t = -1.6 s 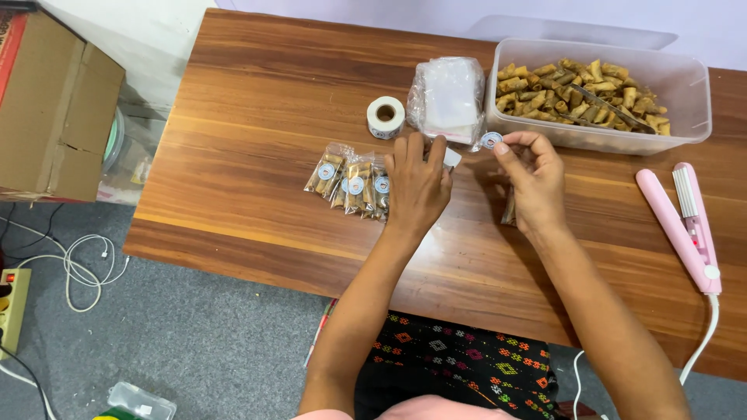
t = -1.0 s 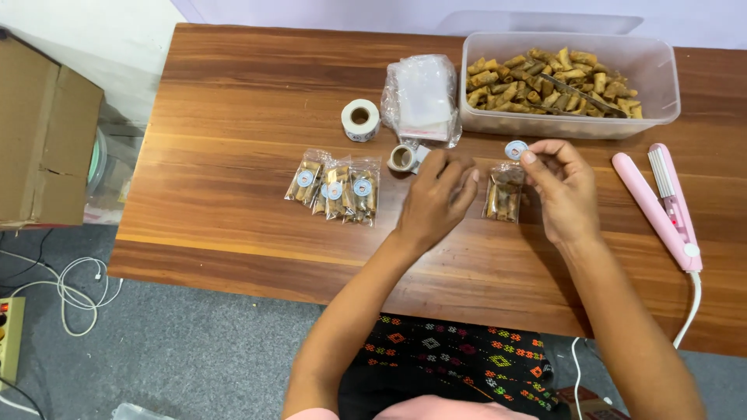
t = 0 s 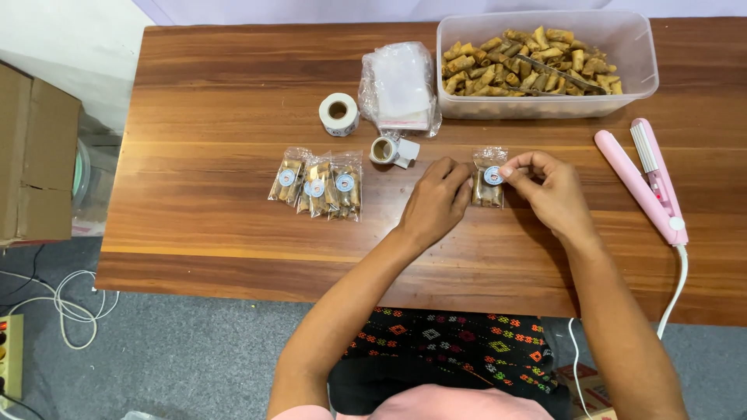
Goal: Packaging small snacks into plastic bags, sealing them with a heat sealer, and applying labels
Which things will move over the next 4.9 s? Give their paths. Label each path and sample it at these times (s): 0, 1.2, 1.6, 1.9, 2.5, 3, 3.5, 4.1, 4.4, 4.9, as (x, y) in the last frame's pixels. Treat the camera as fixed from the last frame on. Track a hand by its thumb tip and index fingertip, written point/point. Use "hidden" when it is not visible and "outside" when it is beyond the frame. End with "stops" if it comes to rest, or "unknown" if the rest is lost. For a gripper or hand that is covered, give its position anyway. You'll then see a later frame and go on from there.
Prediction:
round blue label sticker: (494, 175) (489, 179) (487, 180) (488, 180) (488, 177) (477, 176) (476, 179) (477, 182) stops
small filled snack packet: (489, 178) (489, 178) (489, 178) (486, 176) (482, 176) (474, 170) (474, 172) (476, 176) stops
left hand: (469, 182)/(475, 170) (475, 191)/(478, 188) (475, 195)/(478, 191) (476, 194)/(476, 193) (477, 182)/(464, 167) (472, 168)/(460, 153) (471, 170)/(463, 156) (478, 186)/(469, 157) (480, 187)/(472, 159) (480, 177)/(476, 159)
right hand: (501, 170)/(505, 164) (495, 182)/(498, 174) (493, 181)/(494, 171) (502, 168)/(506, 160) (490, 173)/(499, 160) (482, 176)/(495, 151) (484, 176)/(495, 155) (489, 169)/(494, 156) (486, 170)/(494, 156) (484, 171)/(494, 148)

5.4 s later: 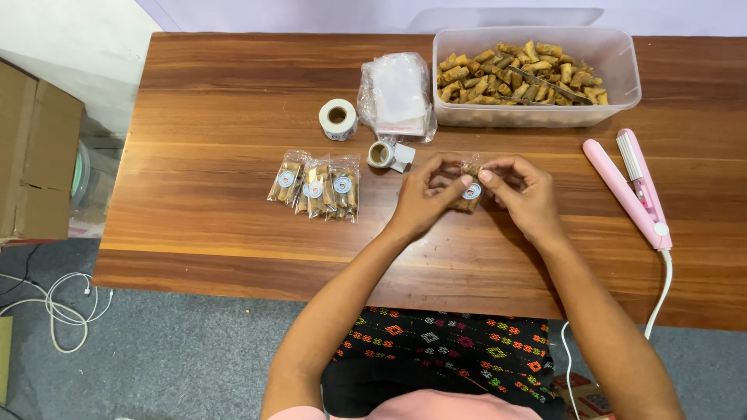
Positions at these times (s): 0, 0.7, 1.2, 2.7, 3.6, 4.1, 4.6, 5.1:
round blue label sticker: (470, 190) (470, 204) (476, 184) (337, 182) stops
small filled snack packet: (468, 186) (469, 200) (475, 179) (342, 183) stops
empty clear plastic bag: hidden hidden hidden hidden hidden hidden (418, 120) (471, 138)
left hand: (472, 181)/(467, 158) (469, 173)/(466, 165) (473, 189)/(462, 161) (326, 189)/(317, 178) (394, 126)/(397, 124) (396, 120)/(399, 122) (409, 111)/(414, 105) (470, 132)/(477, 128)
right hand: (483, 171)/(486, 162) (487, 167)/(482, 170) (490, 164)/(498, 148) (340, 184)/(348, 174) (412, 129)/(406, 120) (417, 131)/(410, 116) (425, 126)/(416, 110) (474, 162)/(469, 157)

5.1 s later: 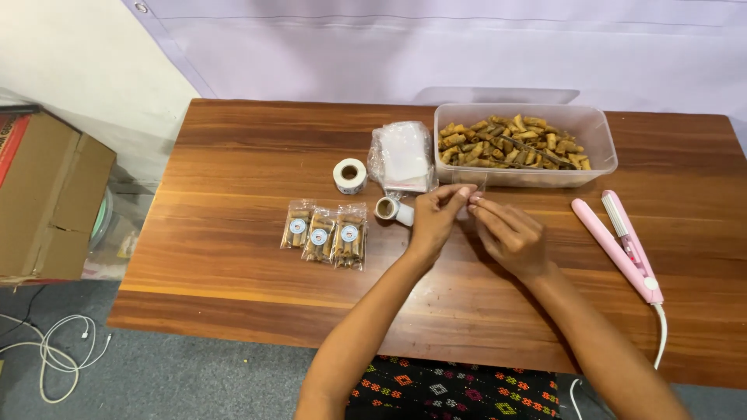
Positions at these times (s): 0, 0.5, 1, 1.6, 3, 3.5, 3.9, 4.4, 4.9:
empty clear plastic bag: (469, 194) (483, 204) (487, 202) (487, 206) (487, 215) (493, 209) (487, 208) (490, 208) (493, 207)
left hand: (469, 188)/(475, 185) (483, 211)/(478, 205) (478, 210)/(474, 206) (474, 208)/(476, 214) (472, 203)/(465, 185) (482, 213)/(475, 194) (480, 209)/(477, 196) (483, 208)/(481, 199) (485, 208)/(485, 194)
right hand: (472, 214)/(468, 210) (500, 191)/(501, 180) (503, 199)/(510, 182) (497, 210)/(500, 202) (494, 224)/(487, 225) (491, 227)/(487, 219) (493, 219)/(489, 216) (491, 224)/(487, 217) (486, 227)/(484, 210)

